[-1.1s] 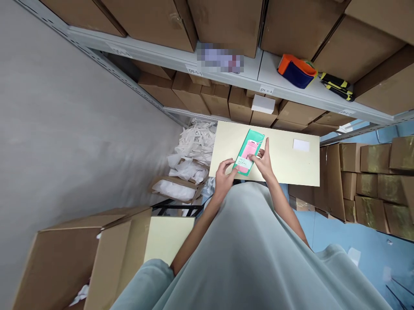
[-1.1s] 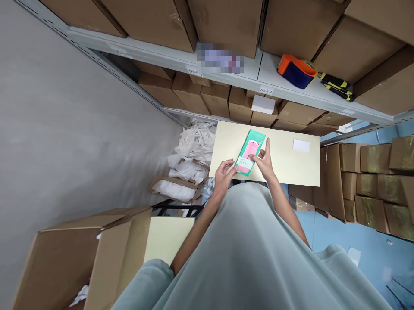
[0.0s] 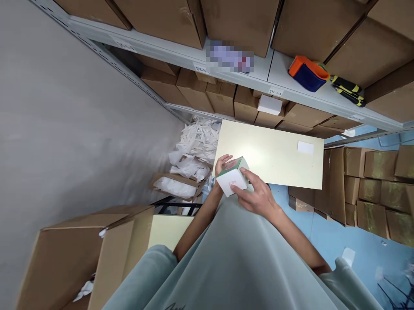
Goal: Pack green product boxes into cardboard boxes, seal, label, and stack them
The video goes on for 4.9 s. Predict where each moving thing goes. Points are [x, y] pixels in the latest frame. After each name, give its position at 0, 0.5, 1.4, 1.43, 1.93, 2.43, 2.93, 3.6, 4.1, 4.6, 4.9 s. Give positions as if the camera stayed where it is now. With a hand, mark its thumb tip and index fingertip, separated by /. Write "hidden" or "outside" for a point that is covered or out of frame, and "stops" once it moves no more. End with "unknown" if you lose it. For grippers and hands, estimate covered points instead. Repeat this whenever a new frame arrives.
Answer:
green product box with pink picture: [233, 176] [241, 154] [234, 137] stops
small cardboard carton with white label: hidden hidden outside outside outside outside outside [224, 170] [284, 154] [284, 159] [287, 151]
left hand: [230, 161]/[226, 158] [226, 163]/[227, 167] [201, 182]/[203, 182] [198, 188]/[200, 187] outside outside outside [195, 205]/[194, 196] [262, 151]/[257, 144] unknown
right hand: [239, 194]/[229, 187] [245, 149]/[242, 138] [219, 162]/[217, 151] [216, 168]/[213, 158] [175, 298]/[173, 292] outside outside [290, 184]/[293, 169] [321, 166]/[320, 161] [319, 164]/[311, 155] [318, 162]/[313, 156]

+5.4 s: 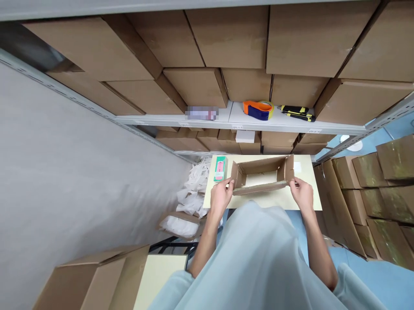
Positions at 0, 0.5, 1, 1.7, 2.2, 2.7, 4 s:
small cardboard carton with white label: [261, 175] [261, 178] [261, 174] [264, 180] [265, 179] [256, 176] [244, 174]
left hand: [234, 182]/[235, 184] [231, 187]/[234, 178] [232, 189]/[236, 180] [249, 176]/[244, 170] [251, 179]/[247, 179] [243, 172]/[235, 162] [239, 172]/[236, 165]
right hand: [291, 180]/[287, 184] [283, 174]/[285, 173] [285, 151]/[287, 156] [277, 171]/[276, 175] [285, 172]/[285, 170] [278, 175]/[282, 167] [266, 175]/[274, 168]

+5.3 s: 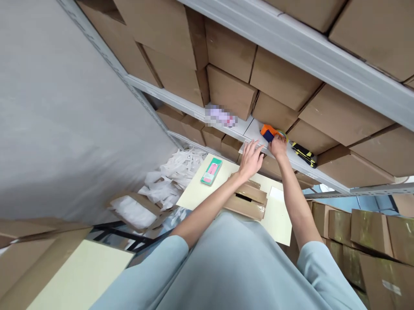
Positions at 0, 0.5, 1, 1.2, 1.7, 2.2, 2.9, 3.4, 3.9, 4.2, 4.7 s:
small cardboard carton with white label: [246, 198] [246, 198] [246, 198] [246, 198] [246, 198] [246, 198] [246, 198] [238, 191] [246, 191] [249, 192] [255, 195]
orange and blue tape dispenser: [270, 134] [252, 164] [237, 184] [234, 191] [237, 195] [241, 194] [244, 194] [244, 196] [247, 197] [261, 202] [289, 211]
left hand: [261, 154]/[264, 147] [243, 180]/[243, 176] [225, 191]/[224, 184] [223, 181]/[222, 172] [229, 188]/[229, 191] [222, 188]/[220, 190] [222, 186]/[221, 187] [225, 188]/[223, 183] [228, 191]/[229, 188] stops
right hand: [271, 142]/[275, 136] [248, 173]/[249, 168] [229, 193]/[230, 185] [229, 203]/[231, 192] [235, 209]/[237, 200] unknown

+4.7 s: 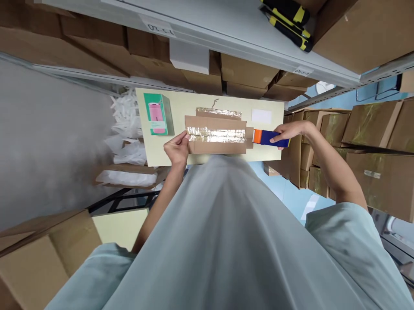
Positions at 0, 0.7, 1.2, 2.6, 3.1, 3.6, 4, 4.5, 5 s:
small cardboard carton with white label: [217, 133] [232, 131] [234, 135] [148, 213] [202, 145] [199, 145] [187, 153] [169, 128] [180, 133]
orange and blue tape dispenser: [270, 138] [272, 140] [267, 139] outside stops
left hand: [189, 136]/[187, 131] [189, 136]/[185, 132] [192, 135]/[191, 133] [197, 112]/[185, 93] [203, 137]/[194, 132] [197, 133]/[193, 133] [193, 137]/[195, 133] [184, 153]/[186, 147] unknown
right hand: [267, 145]/[275, 143] [268, 148]/[275, 148] [263, 148]/[271, 146] [236, 69]/[240, 36] [237, 138]/[246, 130] [243, 133]/[247, 127] [237, 132]/[242, 130] [235, 144]/[239, 141] [236, 119]/[237, 123]

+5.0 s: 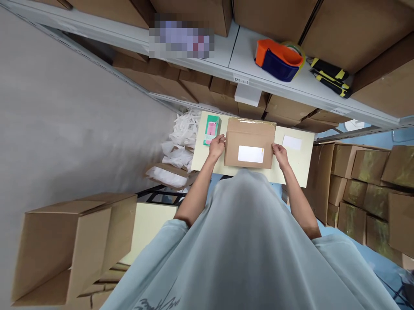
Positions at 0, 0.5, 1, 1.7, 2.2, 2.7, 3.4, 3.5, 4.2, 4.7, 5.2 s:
small cardboard carton with white label: [250, 144] [252, 147] [253, 148] [247, 149] [246, 145] [246, 144] [242, 148] [236, 152] [104, 261] [82, 289] [82, 290]
right hand: [273, 141]/[272, 145] [284, 150]/[278, 161] [274, 148]/[274, 143] [266, 156]/[262, 147] [265, 133]/[263, 129] [266, 132]/[264, 132] [276, 151]/[275, 154] [272, 153]/[271, 156] [125, 242]/[142, 234] [81, 267]/[102, 254] [41, 246]/[58, 219]

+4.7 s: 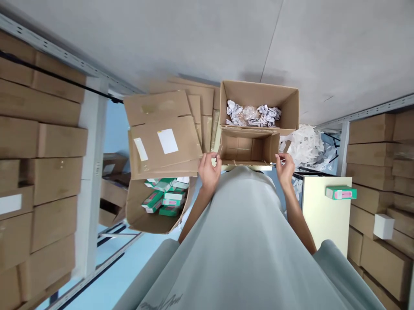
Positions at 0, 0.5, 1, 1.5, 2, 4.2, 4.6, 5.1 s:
small clear plastic cushioning wad: [250, 113] [250, 113] [250, 113] [246, 111] [245, 113] [251, 151] stops
long clear plastic cushioning strip: hidden hidden hidden hidden hidden hidden [252, 102] [263, 132]
left hand: [217, 157]/[218, 156] [229, 132]/[227, 112] [226, 128]/[230, 120] [224, 127]/[228, 117] [225, 129]/[229, 120] stops
right hand: [277, 154]/[276, 158] [287, 122]/[294, 120] [256, 107]/[255, 100] [249, 111]/[247, 107] [248, 113]/[246, 108] unknown

